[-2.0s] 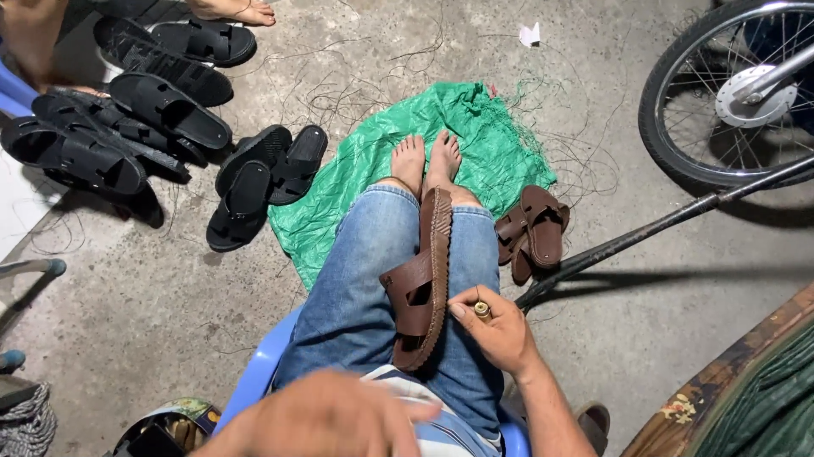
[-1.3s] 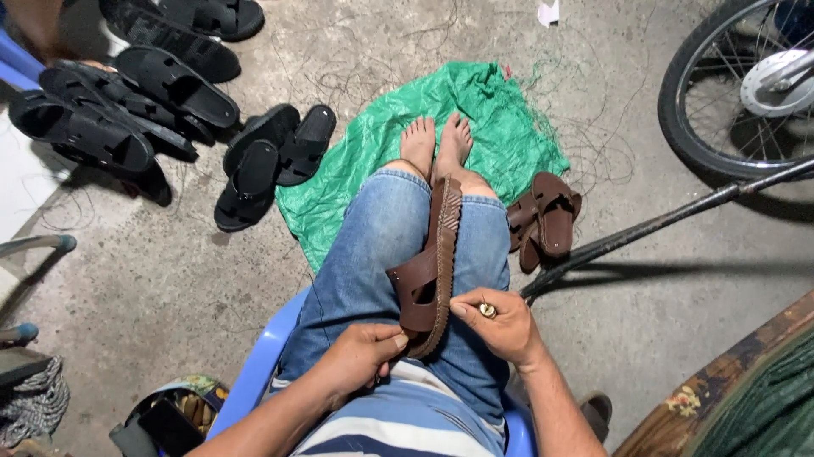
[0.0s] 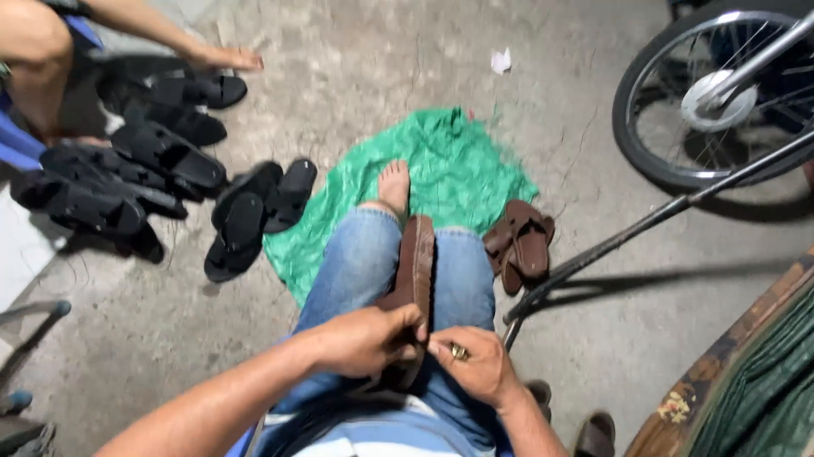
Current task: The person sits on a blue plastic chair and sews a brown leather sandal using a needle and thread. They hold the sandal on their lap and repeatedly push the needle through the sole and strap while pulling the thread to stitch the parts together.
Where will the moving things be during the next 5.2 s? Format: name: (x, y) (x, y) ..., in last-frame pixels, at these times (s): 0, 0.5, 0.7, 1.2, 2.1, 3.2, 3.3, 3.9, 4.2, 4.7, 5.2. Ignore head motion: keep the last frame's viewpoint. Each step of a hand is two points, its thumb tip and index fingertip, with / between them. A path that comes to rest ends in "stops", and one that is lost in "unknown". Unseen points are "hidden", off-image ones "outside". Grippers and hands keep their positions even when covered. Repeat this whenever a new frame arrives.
brass-handled stitching awl: (458, 352) (462, 355) (462, 354) (487, 339) hidden hidden hidden hidden hidden hidden hidden
thin sewing thread: hidden hidden hidden hidden hidden hidden hidden (410, 300) (407, 300) (407, 322) (407, 347)
left hand: (415, 357)/(420, 343) (403, 329)/(398, 333) (406, 346)/(404, 336) (399, 343)/(390, 332) unknown
right hand: (432, 349)/(430, 344) (434, 349)/(432, 343) (433, 350)/(431, 343) (449, 346)/(457, 357) (485, 326)/(465, 302) (466, 350)/(429, 327) (465, 352)/(430, 328) (453, 354)/(436, 330) (452, 347)/(431, 330) (434, 350)/(423, 335) (447, 360)/(432, 342)

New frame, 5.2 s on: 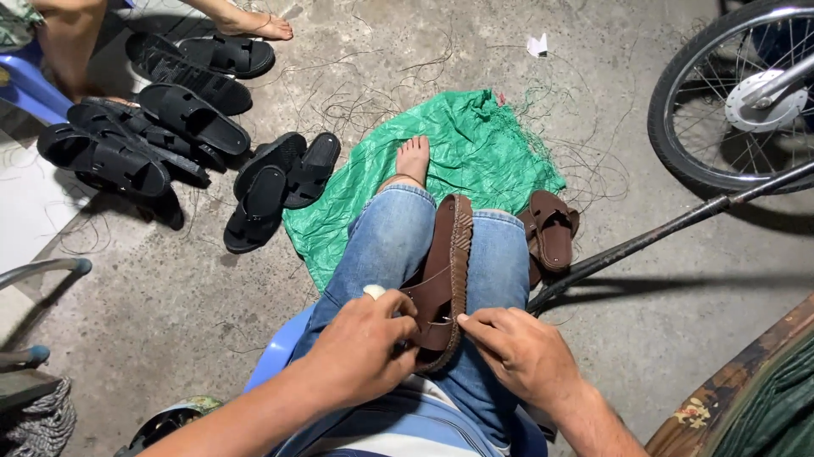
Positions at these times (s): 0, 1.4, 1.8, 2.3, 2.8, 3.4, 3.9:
brass-handled stitching awl: hidden (459, 323) hidden hidden hidden hidden (535, 326)
thin sewing thread: (435, 322) (428, 275) (435, 269) (426, 272) hidden hidden (415, 316)
left hand: (417, 354)/(415, 343) (431, 319)/(439, 309) (418, 308)/(434, 294) (408, 344)/(419, 344) (420, 318)/(422, 296) (409, 314)/(462, 308) (400, 329)/(397, 306)
right hand: (475, 340)/(460, 319) (463, 338)/(456, 320) (464, 339)/(454, 315) (461, 338)/(452, 316) (461, 339)/(453, 317) (515, 364)/(483, 321) (501, 322)/(499, 325)

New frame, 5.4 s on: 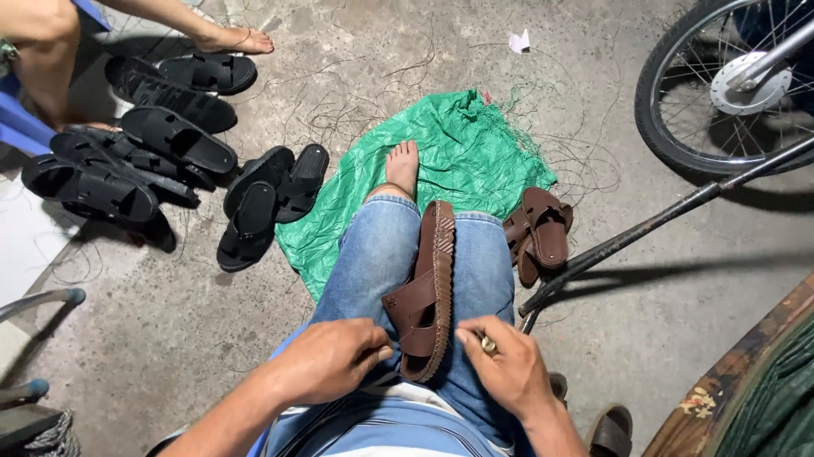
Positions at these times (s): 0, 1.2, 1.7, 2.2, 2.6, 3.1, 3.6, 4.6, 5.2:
brass-handled stitching awl: (487, 343) (486, 350) (497, 325) (503, 338) (501, 330) hidden hidden hidden (523, 350)
thin sewing thread: hidden hidden hidden (418, 323) (421, 303) (424, 282) hidden hidden hidden
left hand: (391, 353)/(381, 359) (396, 333)/(427, 312) (402, 344)/(419, 344) (387, 325)/(376, 307) (438, 343)/(425, 328) (446, 338)/(434, 329) (447, 342)/(434, 332) (420, 324)/(419, 310) (427, 316)/(452, 296)
right hand: (461, 339)/(459, 330) (458, 341)/(447, 334) (480, 325)/(466, 306) (483, 338)/(453, 319) (485, 333)/(449, 317) (472, 340)/(452, 313) (459, 338)/(448, 315) (455, 340)/(444, 321) (502, 359)/(489, 306)

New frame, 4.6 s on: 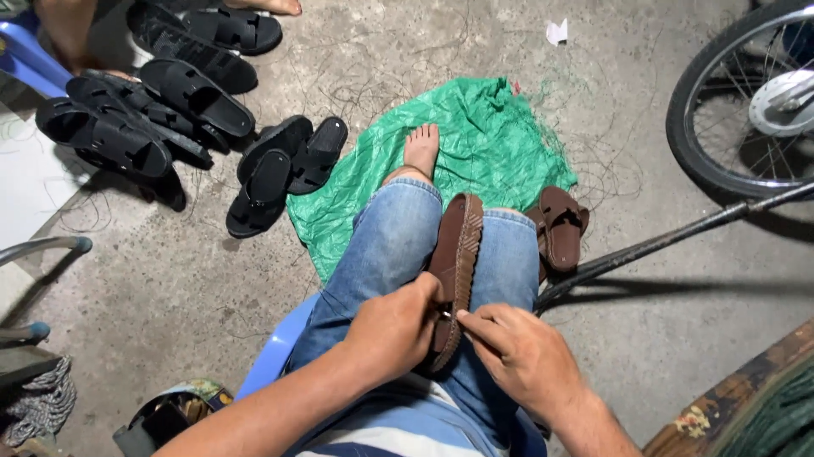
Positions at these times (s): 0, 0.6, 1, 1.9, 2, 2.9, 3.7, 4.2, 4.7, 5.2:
brass-handled stitching awl: hidden (537, 352) (522, 330) (570, 303) (511, 323) (500, 330) (524, 334) hidden hidden hidden
thin sewing thread: hidden hidden hidden (427, 318) hidden hidden (424, 310) (430, 295) (435, 283) (435, 280)
left hand: (435, 314)/(435, 299) (444, 307)/(470, 289) (416, 336)/(430, 285) (398, 336)/(390, 340) (400, 338)/(395, 343) (436, 309)/(445, 295) (334, 275)/(328, 268) (453, 328)/(447, 322) (459, 328)/(455, 329) (438, 331)/(435, 332)
right hand: (469, 334)/(460, 314) (515, 358)/(506, 304) (490, 333)/(486, 328) (594, 284)/(592, 248) (489, 319)/(490, 282) (470, 321)/(466, 314) (502, 337)/(465, 308) (496, 334)/(462, 306) (482, 334)/(465, 309) (491, 345)/(464, 308)

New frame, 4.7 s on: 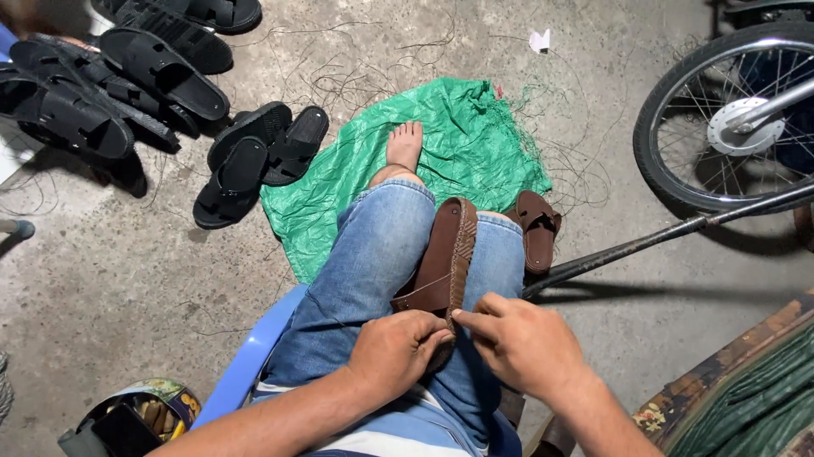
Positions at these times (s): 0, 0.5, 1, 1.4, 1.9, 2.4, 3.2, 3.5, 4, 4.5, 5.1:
brown leather sandal: (443, 279) (444, 281) (447, 285) (444, 284) (443, 287) (439, 286) (442, 278) (442, 278) (436, 281) (427, 269) (444, 280)
brass-handled stitching awl: hidden hidden hidden hidden hidden (490, 331) (517, 320) (491, 316) (488, 330) (480, 319) (512, 329)
thin sewing thread: (426, 286) (426, 283) hidden hidden hidden (435, 329) hidden hidden hidden hidden hidden
left hand: (450, 332)/(445, 333) (428, 335)/(425, 335) (430, 325)/(443, 319) (427, 322)/(432, 306) (437, 308)/(444, 302) (416, 330)/(418, 307) (404, 329)/(395, 336) (419, 344)/(435, 363) (423, 315)/(432, 315) (411, 321)/(422, 311) (433, 318)/(432, 291)
right hand: (471, 338)/(455, 313) (481, 350)/(454, 312) (470, 340)/(454, 314) (468, 339)/(452, 313) (501, 354)/(487, 312) (459, 332)/(455, 339) (517, 314)/(511, 270) (467, 312)/(463, 308) (457, 322)/(455, 318) (452, 324)/(447, 312) (491, 329)/(457, 305)

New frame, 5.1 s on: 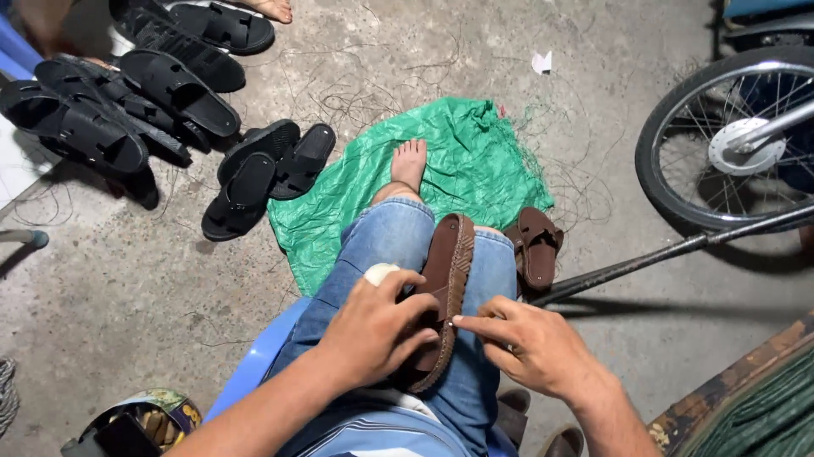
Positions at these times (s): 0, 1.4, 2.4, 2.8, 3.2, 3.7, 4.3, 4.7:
brass-handled stitching awl: (509, 347) hidden (449, 325) (467, 330) (485, 337) (510, 345) (697, 310) (487, 342)
thin sewing thread: hidden (434, 300) (435, 326) (455, 326) (477, 327) (506, 327) (474, 334) (454, 339)
left hand: (431, 334)/(430, 307) (412, 359)/(406, 350) (421, 332)/(420, 323) (431, 343)/(443, 330) (440, 320)/(457, 311) (429, 343)/(433, 317) (422, 334)/(399, 347) (412, 357)/(393, 359)
right hand: (489, 347)/(455, 322) (475, 349)/(461, 318) (473, 340)/(454, 316) (471, 346)/(454, 317) (537, 369)/(503, 324) (477, 351)/(470, 351) (703, 271)/(715, 279) (468, 334)/(467, 324)

